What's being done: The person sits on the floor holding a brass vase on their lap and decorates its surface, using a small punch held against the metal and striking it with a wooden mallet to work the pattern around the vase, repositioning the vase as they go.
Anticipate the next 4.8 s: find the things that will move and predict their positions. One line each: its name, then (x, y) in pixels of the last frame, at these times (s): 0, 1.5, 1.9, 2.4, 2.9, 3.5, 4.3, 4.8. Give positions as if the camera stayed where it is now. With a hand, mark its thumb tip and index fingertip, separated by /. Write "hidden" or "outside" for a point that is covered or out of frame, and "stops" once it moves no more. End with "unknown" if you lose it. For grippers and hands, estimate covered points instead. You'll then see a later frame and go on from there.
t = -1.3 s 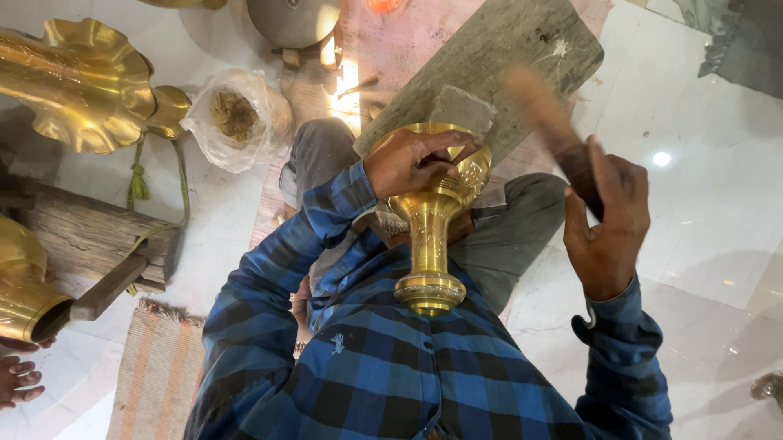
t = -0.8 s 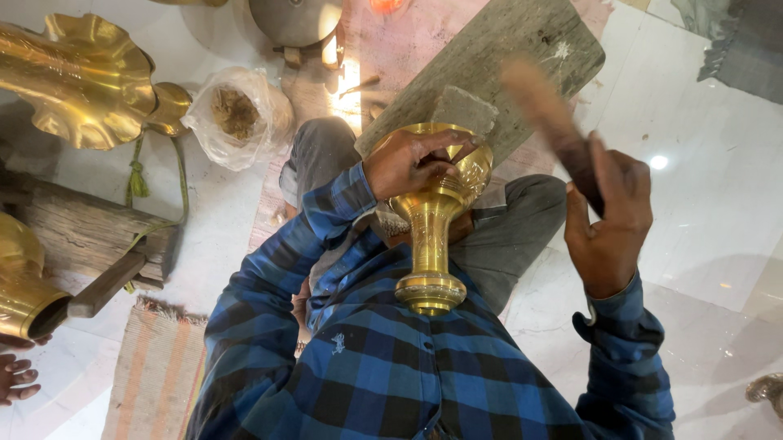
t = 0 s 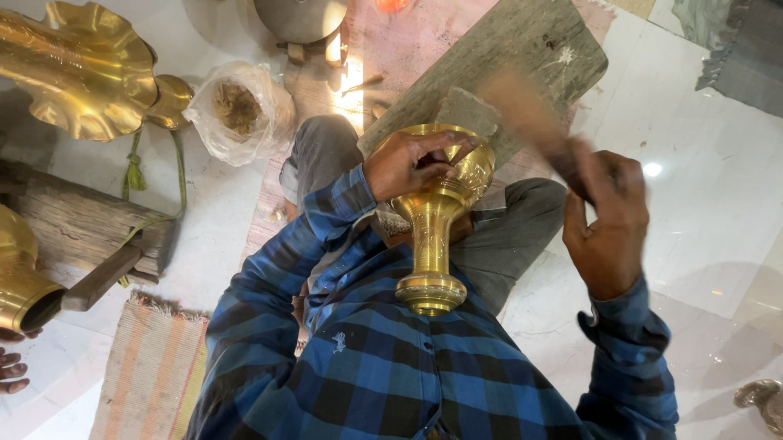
wooden mallet stick: (553, 142) (534, 148) (540, 139) (533, 139) (520, 138) (513, 135) (500, 141) (498, 140)
small metal punch: (460, 155) (453, 154) (453, 154) (450, 154) (443, 155) (438, 156) (434, 158) (431, 158)
left hand: (448, 176)/(468, 137) (446, 175)/(464, 134) (443, 176)/(460, 133) (440, 173)/(455, 132) (435, 174)/(447, 137) (433, 171)/(443, 136) (432, 171)/(436, 150) (428, 172)/(435, 140)
right hand: (572, 193)/(580, 143) (573, 186)/(573, 137) (575, 183)/(567, 137) (569, 182)/(561, 139) (566, 177)/(553, 131) (558, 179)/(552, 131) (560, 167)/(528, 125) (562, 168)/(520, 125)

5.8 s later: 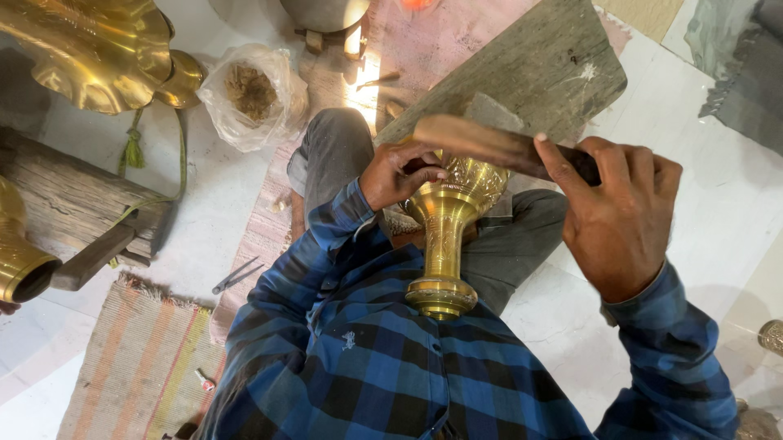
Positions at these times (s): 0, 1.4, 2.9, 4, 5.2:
wooden mallet stick: (514, 149) (527, 135) (550, 155) (485, 147) (519, 200)
small metal punch: (443, 164) (438, 161) (401, 136) (427, 166) (354, 146)
left hand: (440, 174)/(449, 147) (433, 176)/(441, 138) (408, 152)/(401, 119) (434, 181)/(428, 164) (359, 155)/(368, 157)
right hand: (578, 183)/(552, 134) (570, 181)/(550, 133) (562, 202)/(582, 160) (546, 178)/(515, 137) (484, 211)/(487, 203)

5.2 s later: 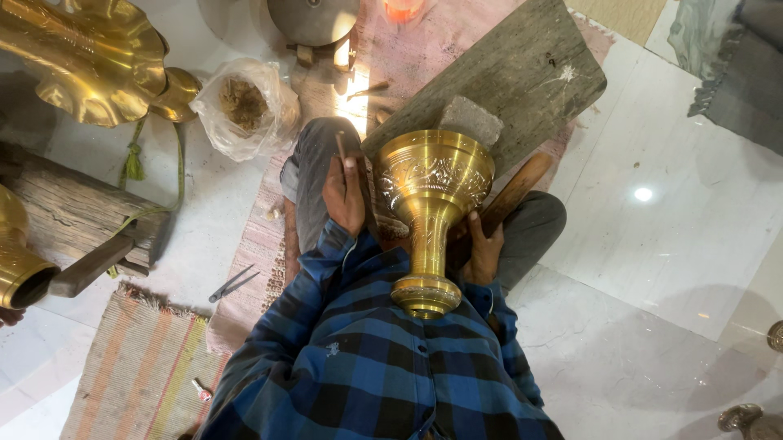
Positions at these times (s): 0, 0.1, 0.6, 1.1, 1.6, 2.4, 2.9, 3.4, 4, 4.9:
wooden mallet stick: (507, 200) (508, 194) (511, 197) (501, 196) (540, 203) (521, 192) (592, 206) (547, 185) (577, 144) (591, 123)
small metal punch: (343, 152) (350, 144) (367, 125) (371, 127) (415, 165) (461, 186) (408, 109) (486, 134) (503, 137) (501, 137)
left hand: (347, 160)/(357, 162) (354, 147)/(363, 145) (371, 135)/(382, 133) (374, 135)/(381, 139) (415, 183)/(416, 154) (456, 205)/(467, 170) (419, 128)/(408, 91) (478, 156)/(494, 115) (489, 161)/(514, 120) (485, 160)/(507, 121)
right hand: (473, 212)/(476, 205) (476, 207)/(480, 198) (472, 205)/(482, 198) (466, 208)/(476, 201) (510, 232)/(528, 213) (519, 233)/(543, 198) (533, 224)/(538, 226) (525, 224)/(543, 215) (552, 191)/(562, 193) (559, 167)/(567, 162)

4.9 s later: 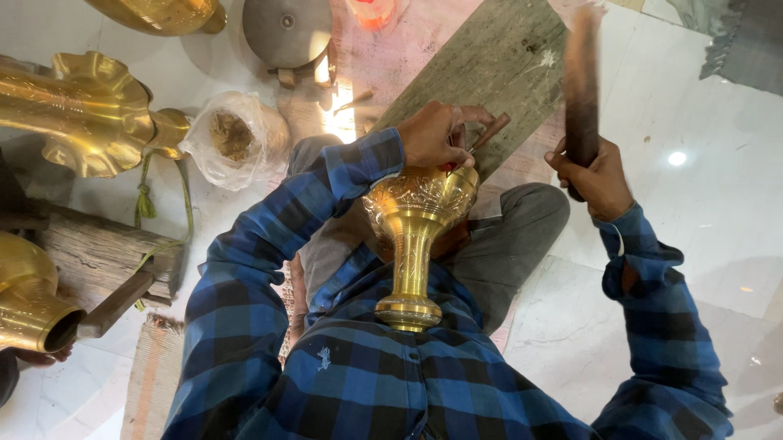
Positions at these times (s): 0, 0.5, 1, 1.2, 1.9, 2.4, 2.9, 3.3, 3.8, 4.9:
wooden mallet stick: (581, 108) (541, 127) (543, 127) (580, 108) (592, 104) (586, 102) (583, 95) (558, 108) (563, 103) (528, 108)
small metal punch: (486, 136) (487, 137) (486, 138) (486, 138) (483, 136) (481, 135) (476, 134) (473, 133) (469, 135) (464, 132)
left hand: (472, 161)/(490, 118) (473, 163)/(495, 118) (473, 162)/(495, 121) (473, 161)/(497, 118) (471, 162)/(493, 115) (472, 162)/(493, 113) (468, 161)/(488, 112) (463, 160)/(485, 115) (459, 160)/(482, 113) (454, 156)/(474, 109)
right hand: (553, 158)/(562, 151) (549, 161)/(558, 150) (553, 165)/(561, 153) (552, 166)/(560, 151) (553, 161)/(561, 153) (550, 163)/(558, 154) (549, 159)/(557, 151) (548, 159)/(560, 149) (547, 157)/(559, 144) (541, 150)/(553, 102)

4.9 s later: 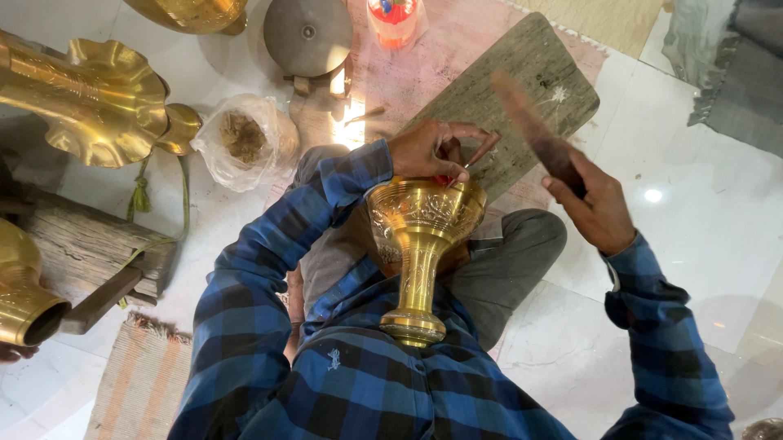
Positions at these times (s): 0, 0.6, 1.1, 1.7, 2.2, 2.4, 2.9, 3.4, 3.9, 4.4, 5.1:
wooden mallet stick: (541, 138) (576, 130) (583, 129) (546, 148) (542, 145) (536, 144) (531, 140) (533, 135) (534, 135) (528, 127) (510, 128)
small metal punch: (477, 155) (475, 155) (470, 154) (467, 153) (462, 152) (460, 155) (455, 153) (452, 149) (450, 149) (445, 148) (439, 148)
left hand: (466, 177)/(488, 134) (464, 179)/(485, 132) (460, 177)/(482, 131) (456, 177)/(479, 133) (452, 176)/(473, 127) (453, 178)/(474, 129) (446, 176)/(463, 127) (443, 176)/(462, 128) (441, 176)/(458, 126) (439, 174)/(457, 126) (434, 176)/(449, 128)
right hand: (550, 178)/(564, 135) (560, 182)/(575, 143) (567, 179)/(582, 134) (570, 182)/(575, 137) (568, 178)/(570, 130) (565, 176)/(568, 128) (565, 172)/(572, 126) (564, 172)/(566, 120) (562, 171)/(565, 120) (556, 163)/(562, 113) (548, 160)/(545, 109)

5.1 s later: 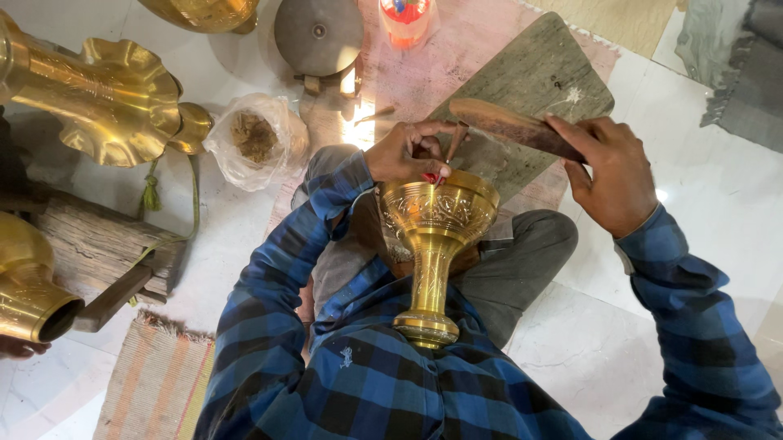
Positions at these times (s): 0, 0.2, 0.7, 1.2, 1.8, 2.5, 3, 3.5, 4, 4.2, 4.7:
wooden mallet stick: (526, 130) (528, 130) (529, 129) (526, 127) (545, 101) (526, 102) (519, 96) (515, 88) (506, 79) (497, 93) (495, 86)
small metal punch: (453, 149) (451, 151) (448, 150) (445, 150) (440, 149) (433, 151) (429, 150) (425, 151) (421, 151) stops
left hand: (447, 177)/(463, 129) (446, 175)/(460, 130) (443, 174)/(458, 128) (438, 174)/(454, 130) (433, 171)/(448, 125) (429, 171)/(444, 125) (425, 173)/(436, 128) (422, 171)/(434, 131) (420, 173)/(433, 130) (420, 171)/(432, 134) (416, 171)/(426, 126)
right hand: (564, 161)/(563, 111) (569, 160)/(563, 112) (562, 157)/(554, 110) (561, 152)/(554, 104) (551, 147)/(555, 93) (547, 140)/(549, 91) (539, 139)/(541, 90) (536, 138)/(532, 85) (529, 134)/(520, 83) (530, 130)/(522, 78) (528, 131)/(520, 76)

